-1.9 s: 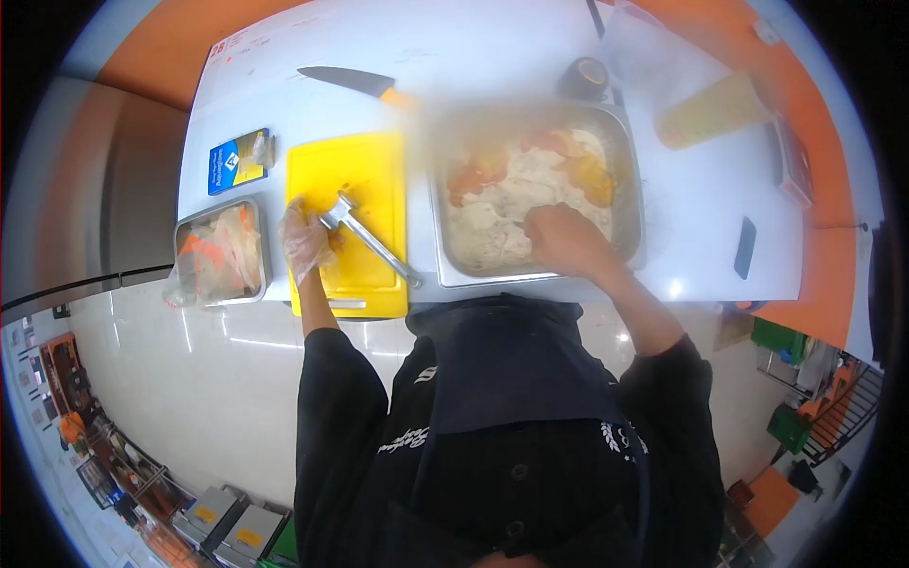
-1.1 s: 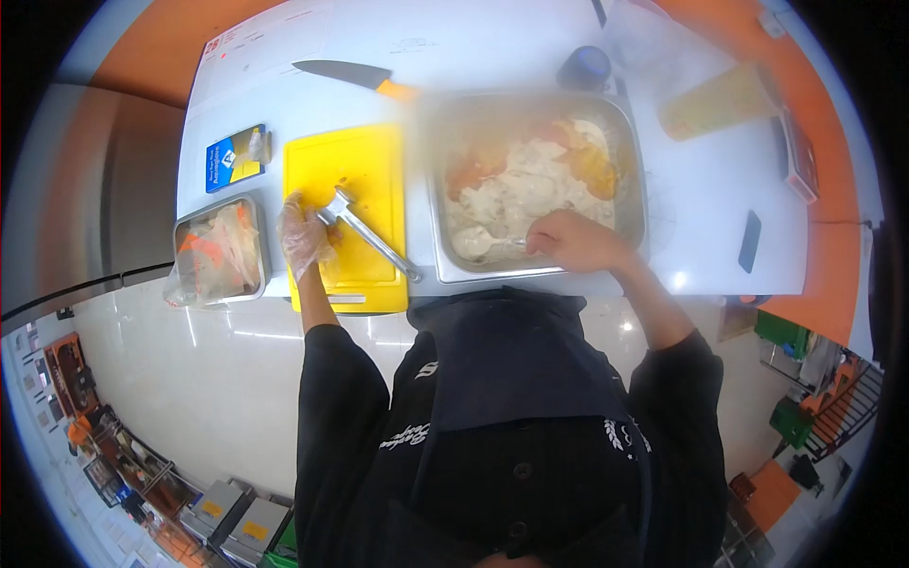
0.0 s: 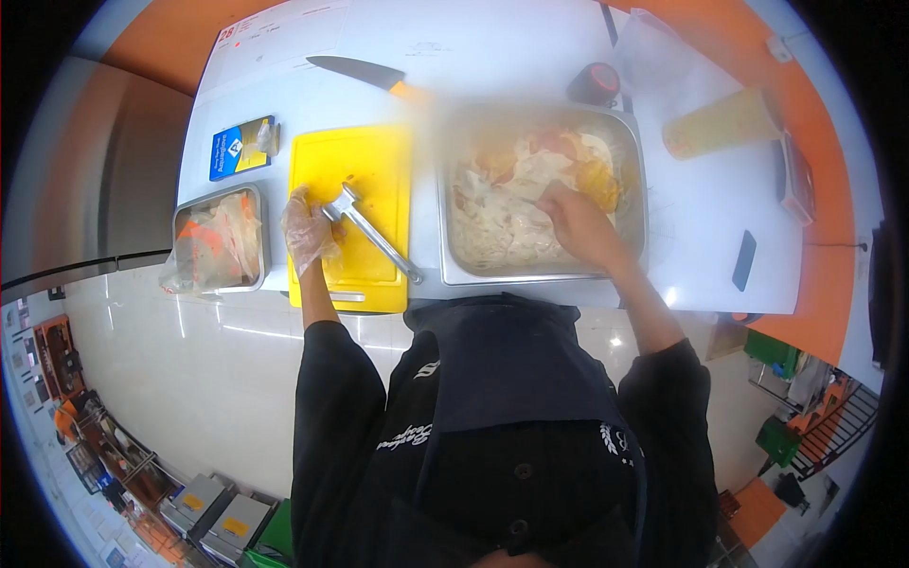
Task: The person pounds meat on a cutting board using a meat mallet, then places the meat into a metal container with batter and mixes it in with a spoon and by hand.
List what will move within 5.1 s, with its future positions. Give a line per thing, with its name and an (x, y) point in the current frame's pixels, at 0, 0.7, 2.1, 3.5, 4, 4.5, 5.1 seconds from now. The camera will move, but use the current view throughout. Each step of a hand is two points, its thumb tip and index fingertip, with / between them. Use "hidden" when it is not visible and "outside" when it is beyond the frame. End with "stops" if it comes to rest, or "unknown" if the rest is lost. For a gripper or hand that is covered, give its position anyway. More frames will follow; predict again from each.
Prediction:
metal spoon: (514, 196) (521, 214) (521, 197) (505, 192) (524, 203) (515, 206) (552, 224)
right hand: (542, 207)/(550, 206) (538, 220)/(546, 218) (544, 211)/(539, 199) (530, 210)/(520, 196) (548, 217)/(542, 206) (540, 222)/(536, 216) (585, 231)/(583, 224)

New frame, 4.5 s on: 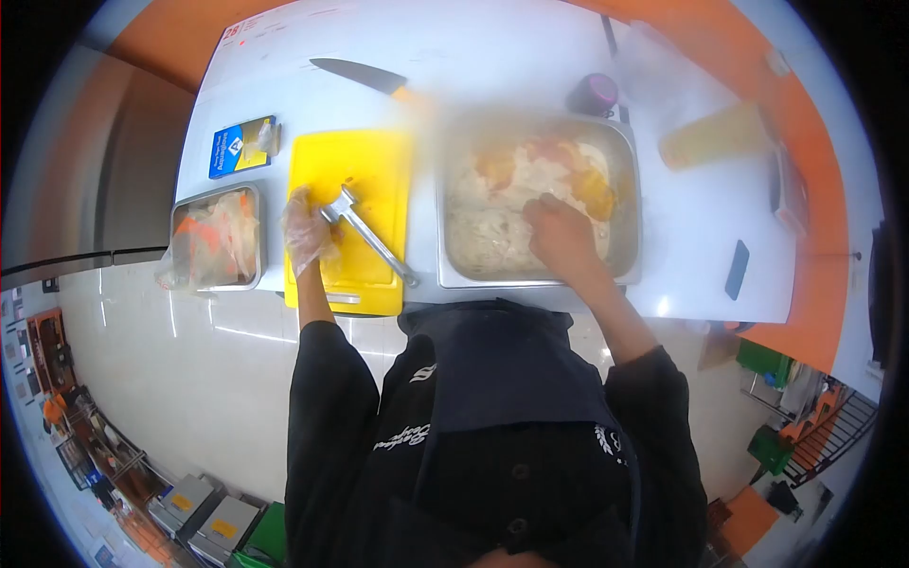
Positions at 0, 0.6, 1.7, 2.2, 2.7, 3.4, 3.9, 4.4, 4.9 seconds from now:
metal spoon: (511, 212) (547, 230) (580, 216) (563, 216) (538, 193) (554, 179) (555, 173) (543, 161) (557, 165)
right hand: (536, 228)/(532, 222) (580, 237)/(578, 231) (593, 230)/(592, 219) (580, 218)/(579, 209) (552, 214)/(553, 198) (574, 201)/(574, 187) (572, 178)/(565, 173) (557, 187)/(553, 167) (579, 178)/(575, 176)

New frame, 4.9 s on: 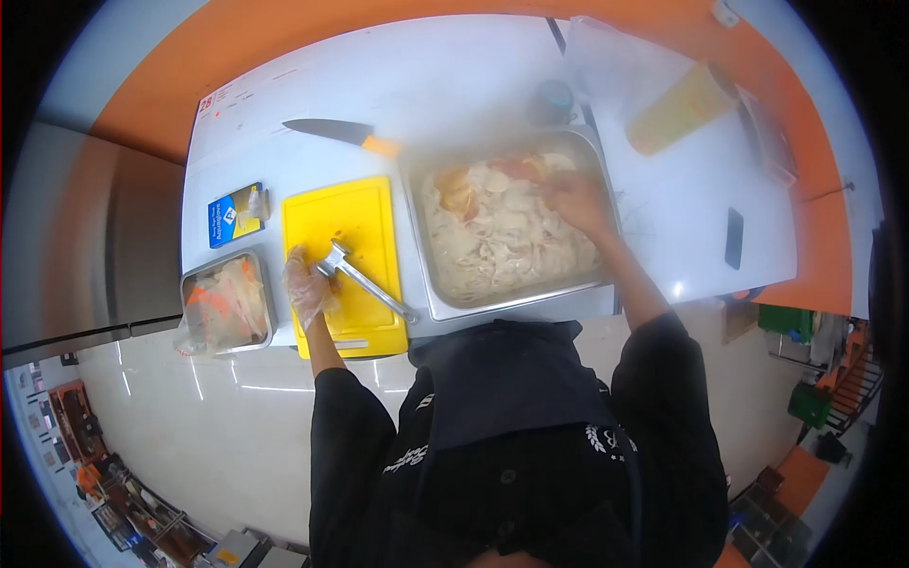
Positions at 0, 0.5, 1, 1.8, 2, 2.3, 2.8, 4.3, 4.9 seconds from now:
metal spoon: (525, 182) (497, 187) (494, 200) (491, 190) (483, 185) (484, 188) (494, 183) (479, 178) (484, 186)
right hand: (549, 190)/(546, 188) (535, 205)/(531, 198) (529, 213)/(526, 205) (520, 198)/(516, 187) (512, 196)/(508, 186) (510, 199)/(508, 191) (520, 190)/(512, 179) (500, 183)/(503, 172) (511, 194)/(498, 174)

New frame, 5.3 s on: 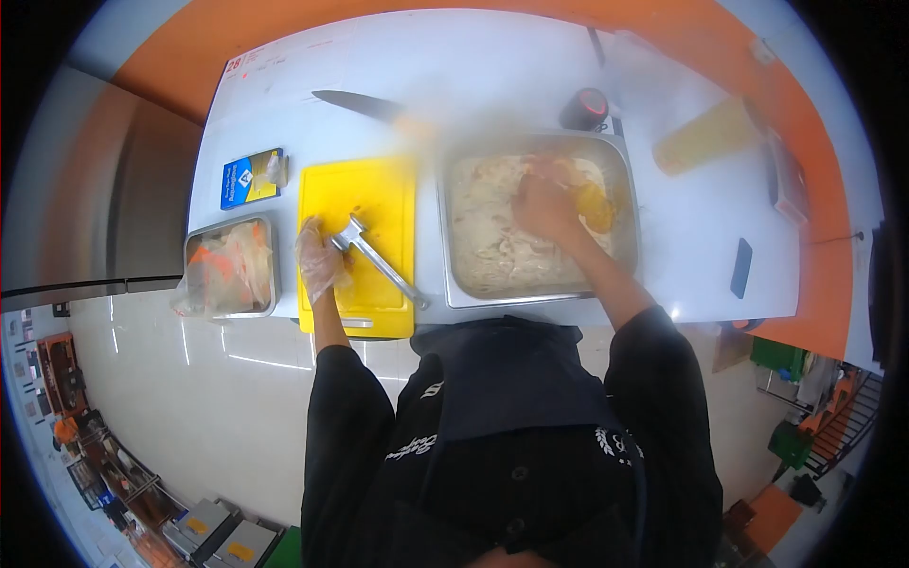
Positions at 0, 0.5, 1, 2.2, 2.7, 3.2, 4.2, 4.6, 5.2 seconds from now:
metal spoon: (511, 196) (510, 206) (519, 173) (521, 177) (526, 195) (508, 179) (519, 174) (527, 177) (552, 205)
right hand: (519, 201)/(525, 197) (527, 209)/(531, 208) (545, 186)/(538, 178) (534, 178)/(526, 161) (547, 193)/(526, 172) (527, 179)/(530, 173) (543, 185)/(537, 169) (553, 201)/(552, 198) (568, 213)/(568, 208)

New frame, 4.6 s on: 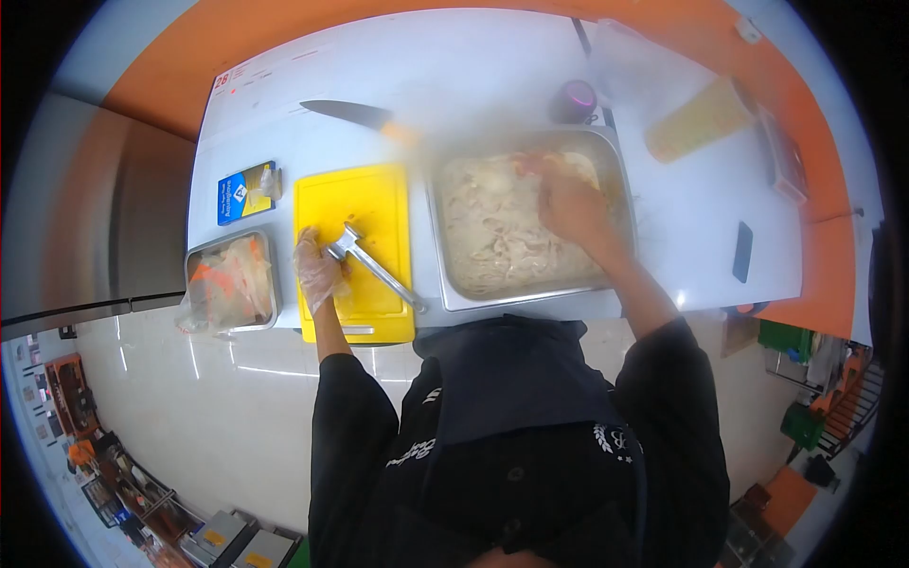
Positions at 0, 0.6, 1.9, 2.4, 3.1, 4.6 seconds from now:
metal spoon: (517, 175) (545, 202) (550, 190) (551, 185) (554, 180) (546, 182)
right hand: (544, 198)/(544, 195) (561, 208)/(562, 203) (576, 201)/(579, 195) (577, 192)/(583, 190) (582, 192)/(588, 189) (568, 191)/(577, 185)

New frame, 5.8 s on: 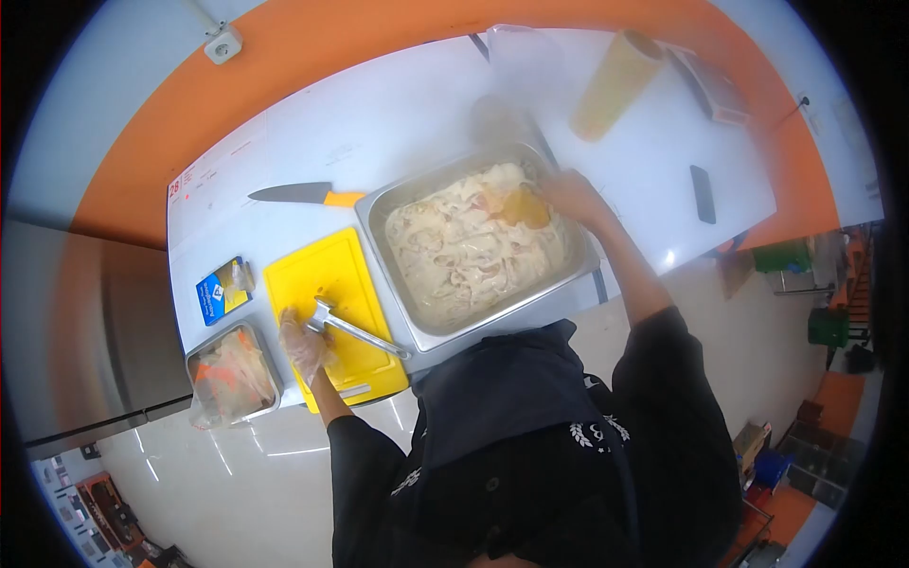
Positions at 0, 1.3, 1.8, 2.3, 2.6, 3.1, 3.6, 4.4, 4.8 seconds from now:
metal spoon: (525, 192) (512, 228) (520, 225) (508, 239) (518, 245) (518, 242) (504, 246) (518, 248) (525, 218)
right hand: (544, 187)/(549, 194) (550, 226)/(557, 225) (548, 222)/(554, 224) (536, 240)/(536, 236) (536, 245)/(534, 238) (538, 240)/(545, 241) (516, 241)/(524, 238) (544, 243)/(556, 253) (539, 211)/(544, 210)

